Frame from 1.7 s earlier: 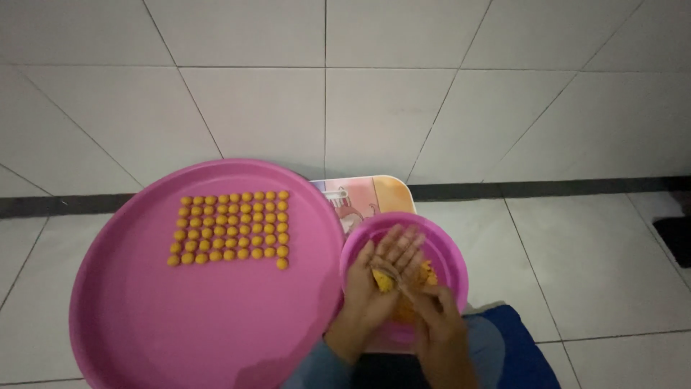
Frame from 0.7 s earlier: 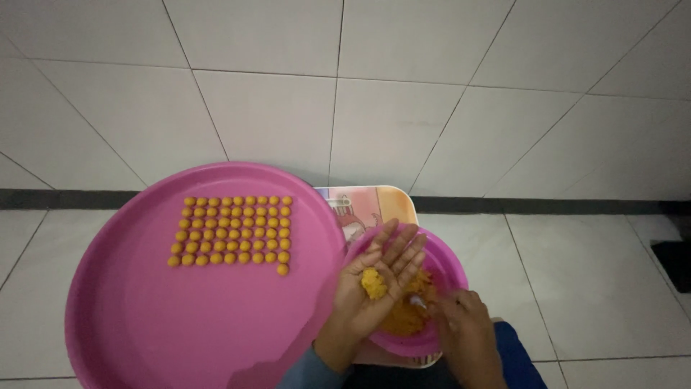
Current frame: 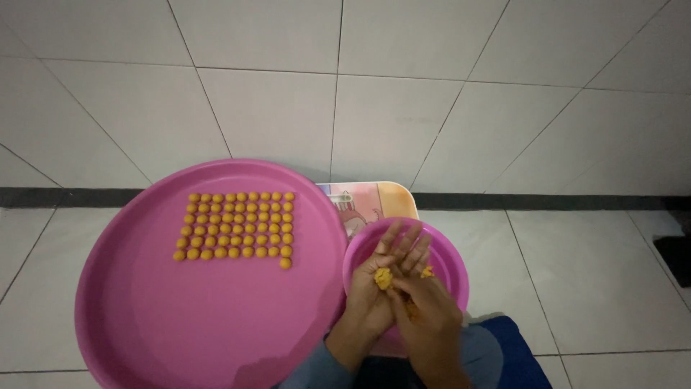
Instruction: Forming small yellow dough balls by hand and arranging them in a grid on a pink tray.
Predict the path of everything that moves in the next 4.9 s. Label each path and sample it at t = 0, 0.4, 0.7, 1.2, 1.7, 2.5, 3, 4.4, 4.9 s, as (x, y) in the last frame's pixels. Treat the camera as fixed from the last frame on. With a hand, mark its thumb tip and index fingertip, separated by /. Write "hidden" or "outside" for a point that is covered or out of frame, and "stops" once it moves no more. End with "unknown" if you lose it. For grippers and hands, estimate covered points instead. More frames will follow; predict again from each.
metal spoon: (439, 306) (452, 315) (461, 322) stops
left hand: (393, 255)/(401, 222) (384, 253)/(392, 220) (380, 250)/(390, 218) (381, 244)/(394, 222) (376, 243)/(399, 226) (388, 241)/(404, 228) (391, 248)/(399, 226) (376, 240)/(399, 218) (376, 236)/(403, 226)
right hand: (391, 294)/(396, 280) (410, 292)/(415, 277) (428, 289)/(426, 272) (381, 288)/(379, 274) (390, 291)/(390, 266) (393, 289)/(398, 268) (399, 279)/(401, 268) (395, 284)/(393, 267) (387, 294)/(389, 276)

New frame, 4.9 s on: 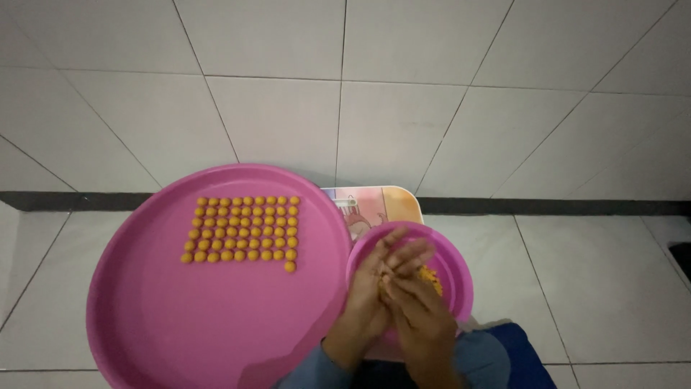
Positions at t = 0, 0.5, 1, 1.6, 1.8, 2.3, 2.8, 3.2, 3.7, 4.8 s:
left hand: (379, 240)/(405, 230) (373, 245)/(406, 231) (375, 242)/(406, 238) (367, 244)/(406, 238) (367, 245)/(405, 240) (371, 244)/(406, 232) (368, 238)/(411, 230) (368, 236)/(410, 235) (360, 239)/(403, 230) (370, 236)/(415, 236)
right hand: (389, 298)/(390, 280) (389, 290)/(390, 269) (382, 289)/(384, 276) (377, 300)/(378, 279) (375, 298)/(375, 282) (381, 300)/(385, 276) (386, 292)/(391, 269) (377, 292)/(379, 272) (382, 286)/(381, 268) (374, 297)/(377, 283)

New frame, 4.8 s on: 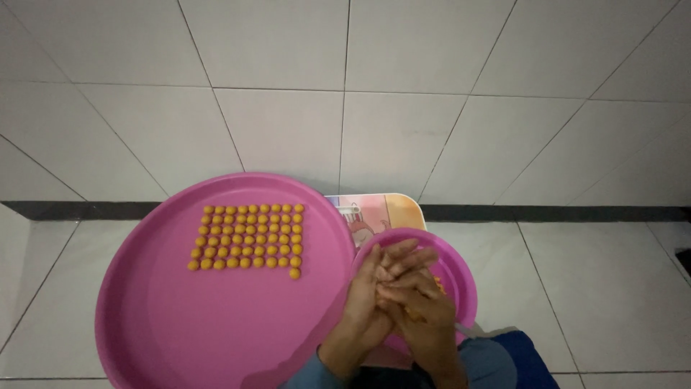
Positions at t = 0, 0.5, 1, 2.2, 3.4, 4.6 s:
yellow dough ball: hidden (387, 287) (383, 288) (379, 286) (395, 294) (410, 289)
left hand: (374, 241)/(418, 242) (386, 247)/(404, 229) (384, 248)/(401, 230) (381, 248)/(394, 228) (368, 235)/(383, 213) (388, 240)/(406, 221)
right hand: (379, 302)/(382, 288) (386, 299)/(393, 275) (388, 298)/(394, 270) (384, 297)/(398, 274) (445, 268)/(411, 223) (466, 244)/(439, 195)

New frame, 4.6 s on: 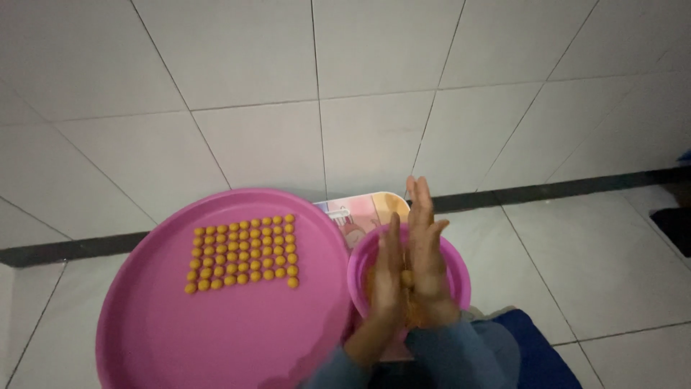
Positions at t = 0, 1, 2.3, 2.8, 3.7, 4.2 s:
yellow dough ball: (407, 278) (391, 290) (389, 291) (391, 284) (384, 279) (379, 287)
left hand: (380, 235)/(395, 215) (361, 245)/(382, 216) (366, 246)/(388, 226) (366, 240)/(378, 225) (349, 240)/(357, 210) (360, 245)/(358, 217)
right hand: (453, 226)/(423, 185) (429, 254)/(405, 196) (439, 246)/(401, 193) (425, 226)/(397, 194) (417, 252)/(380, 208) (414, 258)/(383, 214)

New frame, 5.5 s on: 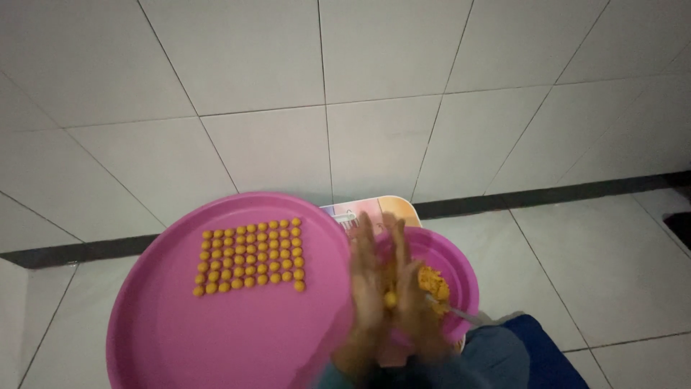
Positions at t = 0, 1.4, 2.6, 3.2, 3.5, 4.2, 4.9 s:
yellow dough ball: (390, 299) (386, 301) (399, 287) (352, 300) (340, 308) (285, 316) (254, 304)
left hand: (354, 247)/(369, 217) (358, 255)/(365, 225) (369, 257)/(376, 225) (307, 254)/(329, 222) (296, 267)/(324, 234) (226, 279)/(242, 242) (212, 275)/(246, 238)
right hand: (434, 255)/(403, 205) (416, 259)/(395, 212) (440, 242)/(408, 194) (356, 282)/(350, 259) (352, 267)/(317, 219) (287, 277)/(261, 236) (262, 311)/(247, 277)

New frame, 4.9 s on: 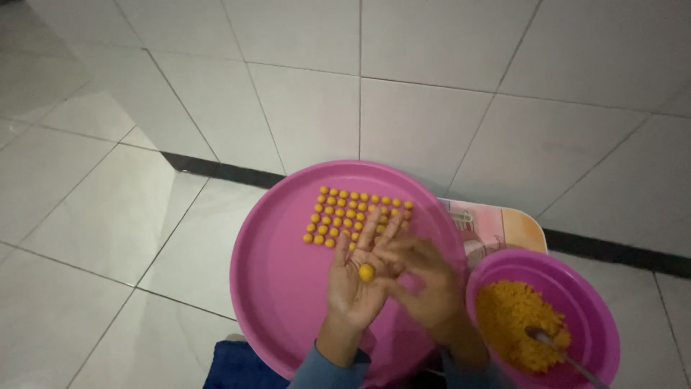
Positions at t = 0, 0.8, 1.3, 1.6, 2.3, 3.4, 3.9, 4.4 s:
metal spoon: (569, 360) (569, 360) (569, 360) (569, 360) (569, 360) (565, 337) (556, 348) (548, 355)
yellow dough ball: (366, 272) (384, 265) stops
left hand: (342, 233)/(380, 210) (273, 259)/(293, 231) (266, 267)/(284, 238) (264, 270)/(284, 241) (322, 275)/(344, 240) (506, 301)/(507, 274) (506, 298)/(504, 273) (505, 296)/(503, 268)
right hand: (384, 285)/(383, 249) (381, 269)/(385, 258) (383, 266)/(385, 256) (383, 265)/(387, 255) (473, 278)/(476, 264) (572, 357)/(564, 341) (565, 369)/(555, 356) (561, 379)/(539, 359)

